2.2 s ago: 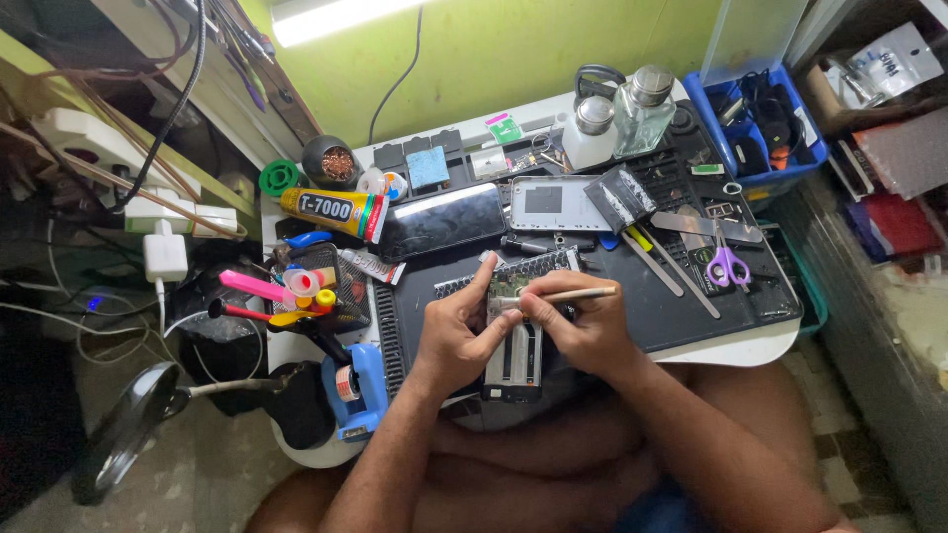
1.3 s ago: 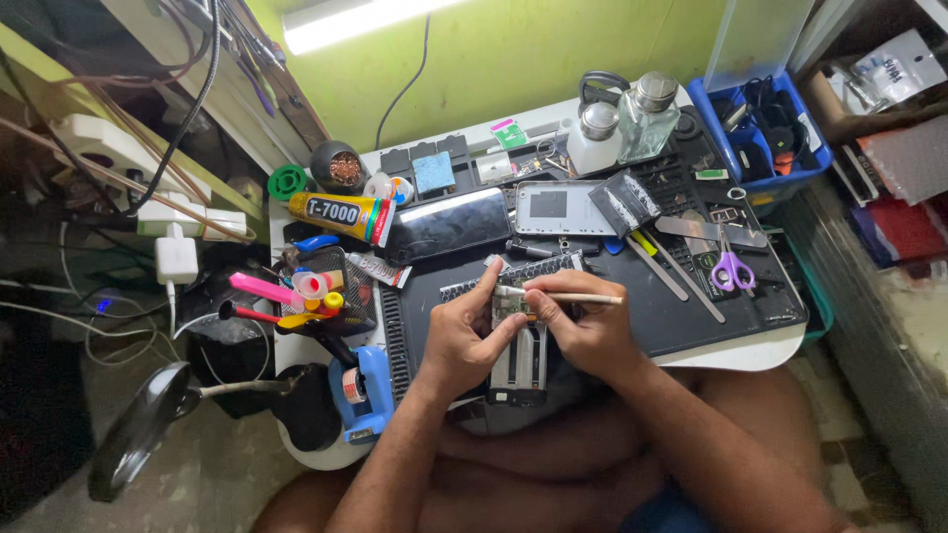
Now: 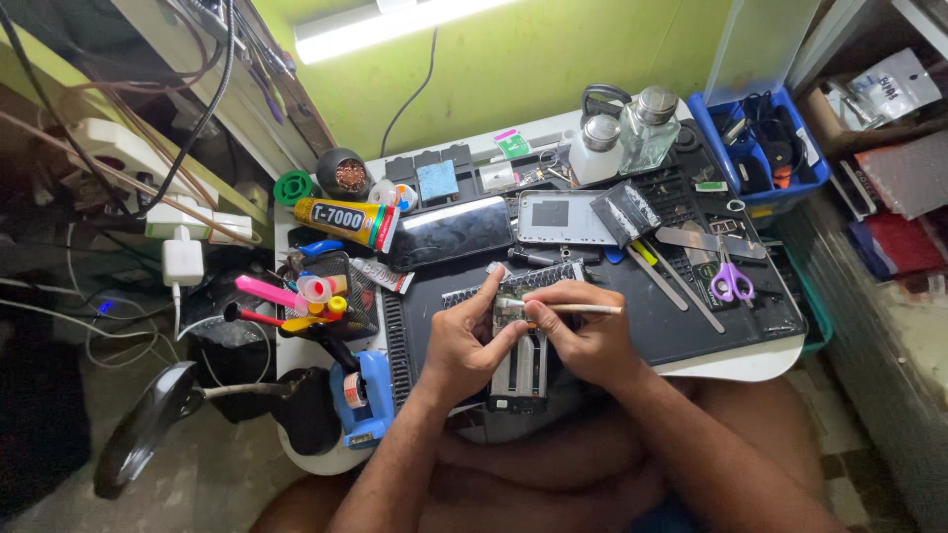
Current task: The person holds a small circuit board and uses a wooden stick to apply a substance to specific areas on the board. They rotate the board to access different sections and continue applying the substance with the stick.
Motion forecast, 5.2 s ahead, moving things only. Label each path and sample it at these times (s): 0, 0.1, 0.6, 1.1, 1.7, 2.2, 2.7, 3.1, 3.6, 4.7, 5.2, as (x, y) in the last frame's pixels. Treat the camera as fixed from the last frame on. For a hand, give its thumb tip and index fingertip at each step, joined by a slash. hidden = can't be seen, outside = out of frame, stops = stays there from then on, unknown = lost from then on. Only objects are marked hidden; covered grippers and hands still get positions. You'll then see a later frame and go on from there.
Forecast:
small wooden-handled brush: (563, 306) (562, 309) (562, 311) (563, 310) (564, 308) (562, 309) (561, 309) (562, 307) (565, 309) (571, 302) (582, 296)
right hand: (528, 296)/(523, 300) (525, 303)/(521, 309) (526, 303)/(523, 313) (528, 299)/(527, 306) (528, 297)/(524, 305) (527, 300)/(523, 307) (525, 300)/(521, 307) (528, 296)/(523, 301) (527, 303)/(526, 312) (535, 290)/(534, 299) (547, 286)/(547, 303)

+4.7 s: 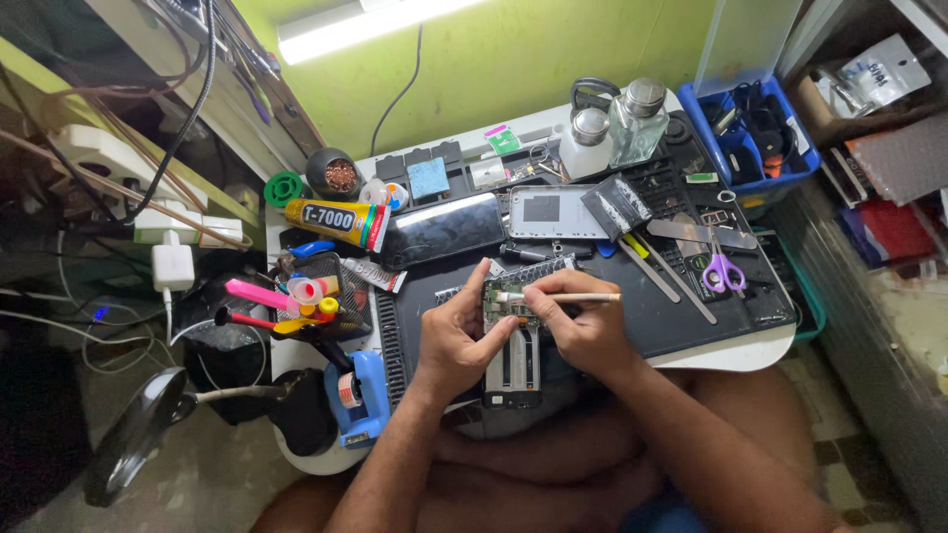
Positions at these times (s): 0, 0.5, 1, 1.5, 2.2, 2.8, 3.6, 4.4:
left hand: (508, 320)/(483, 262) (508, 318)/(497, 266) (509, 317)/(501, 270) (507, 318)/(496, 266) stops

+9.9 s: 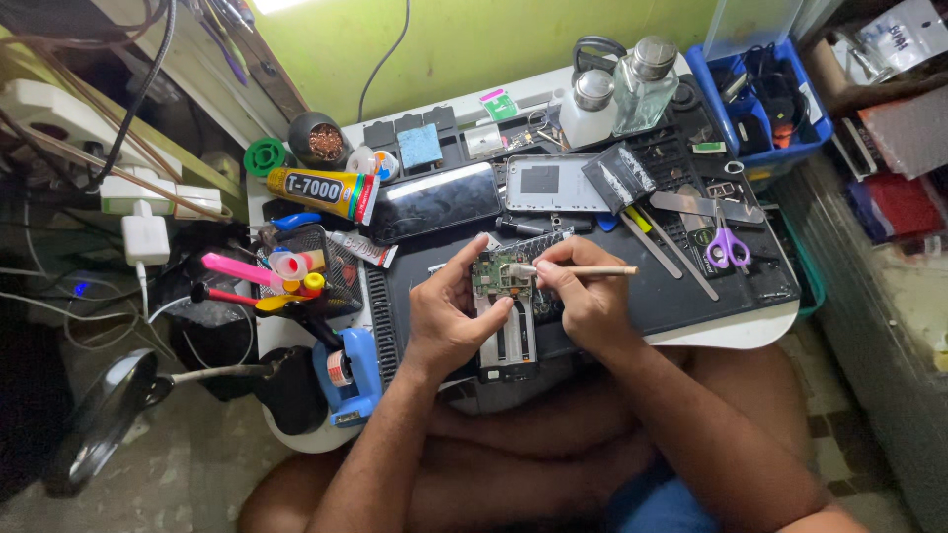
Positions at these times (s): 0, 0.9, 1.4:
left hand: (508, 303)/(485, 237) (505, 301)/(485, 238) (491, 291)/(482, 235)

